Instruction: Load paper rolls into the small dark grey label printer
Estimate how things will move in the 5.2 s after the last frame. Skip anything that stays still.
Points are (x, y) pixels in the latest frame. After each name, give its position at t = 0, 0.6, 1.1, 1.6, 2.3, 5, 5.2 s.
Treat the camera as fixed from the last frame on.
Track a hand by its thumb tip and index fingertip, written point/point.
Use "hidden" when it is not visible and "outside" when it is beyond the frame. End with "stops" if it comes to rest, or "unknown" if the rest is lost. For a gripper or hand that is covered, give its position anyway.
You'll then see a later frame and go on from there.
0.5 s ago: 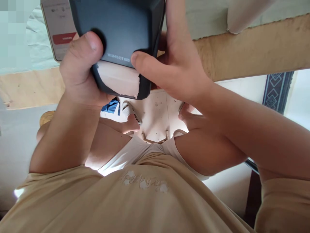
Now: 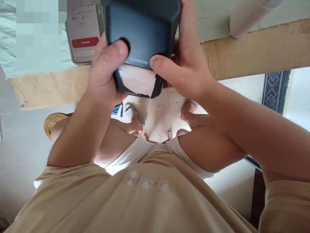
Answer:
dark grey label printer: hidden (139, 44) (128, 44) (133, 47) (128, 45) (121, 55) (120, 57)
thin paper roll with wide black core: hidden (142, 77) (129, 81) (138, 53) outside (194, 24) (194, 24)

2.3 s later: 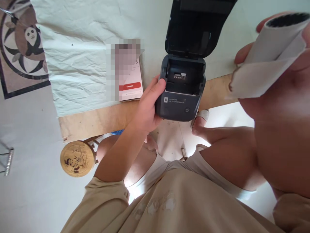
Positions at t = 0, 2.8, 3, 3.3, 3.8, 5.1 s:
dark grey label printer: (181, 87) (171, 93) (171, 94) (176, 93) stops
white paper roll with small core: (260, 53) (260, 53) (260, 53) (261, 49) (239, 44) (242, 46)
thin paper roll with wide black core: (269, 52) (218, 64) stops
left hand: (164, 76)/(175, 78) (152, 70)/(178, 70) (150, 70)/(178, 68) (154, 70)/(184, 68) (156, 70)/(184, 70) (152, 72)/(182, 70)
right hand: (261, 46)/(244, 39) (231, 67)/(212, 59) (276, 53)/(299, 16) (241, 68)/(262, 36) (262, 58)/(266, 35) (240, 62)/(268, 22)

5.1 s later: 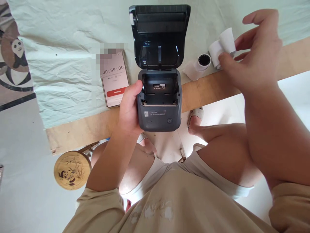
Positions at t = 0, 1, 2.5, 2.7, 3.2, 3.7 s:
dark grey label printer: (159, 98) (159, 99) (166, 95) (165, 96) (162, 94) (165, 94)
white paper roll with small core: (221, 47) (224, 43) hidden (167, 80) (156, 98) (168, 117)
left hand: (134, 77)/(164, 74) (136, 77)/(162, 76) (154, 85)/(156, 76) (153, 85)/(155, 77) (159, 97)/(153, 81) (166, 105)/(152, 69)
right hand: (221, 61)/(241, 24) (229, 49)/(231, 33) unknown

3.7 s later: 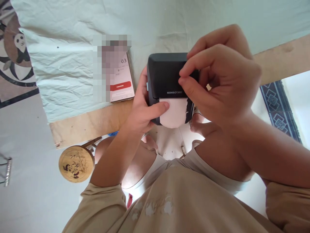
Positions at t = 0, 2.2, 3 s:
dark grey label printer: (170, 87) (177, 95) (175, 93)
white paper roll with small core: (173, 111) (180, 96) (268, 38)
left hand: (171, 99)/(157, 61) (169, 80)/(177, 78) (160, 76)/(171, 79)
right hand: (187, 75)/(183, 78) (192, 87)/(189, 81) (251, 38)/(252, 34)

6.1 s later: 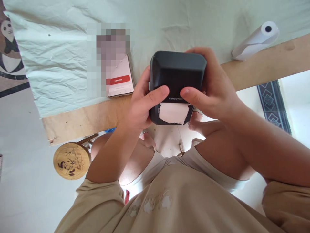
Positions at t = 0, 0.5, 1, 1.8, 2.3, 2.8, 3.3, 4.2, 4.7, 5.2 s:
white paper roll with small core: (257, 39) (257, 39) (257, 39) (257, 39) (257, 39) (255, 40) (199, 76) (184, 74) (172, 93) (181, 96)
thin paper roll with wide black core: (173, 113) (173, 106) (181, 90) (260, 35) (212, 56) (212, 56) (212, 56) (212, 56) (212, 56) hidden
left hand: (167, 79)/(171, 66) (152, 69)/(165, 76) (168, 72)/(177, 69) (164, 66)/(179, 72) (160, 69)/(172, 71) (164, 67)/(174, 69) (164, 71)/(175, 69) (162, 70)/(173, 68) (170, 81)/(169, 72) (178, 97)/(164, 53)
right hand: (179, 91)/(182, 61) (184, 99)/(193, 51) unknown

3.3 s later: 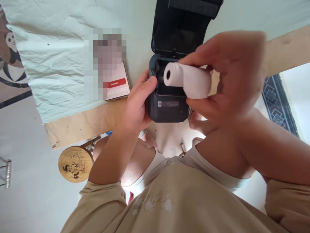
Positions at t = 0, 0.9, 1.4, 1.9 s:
white paper roll with small core: (186, 78) (174, 75) (163, 94) (171, 96)
left hand: (156, 73)/(167, 70) (154, 73)/(165, 70) (162, 83)/(162, 74) (170, 98)/(156, 55)
right hand: (188, 87)/(183, 65) (186, 83)/(188, 79) (177, 112)/(180, 107) (198, 67)/(198, 50)

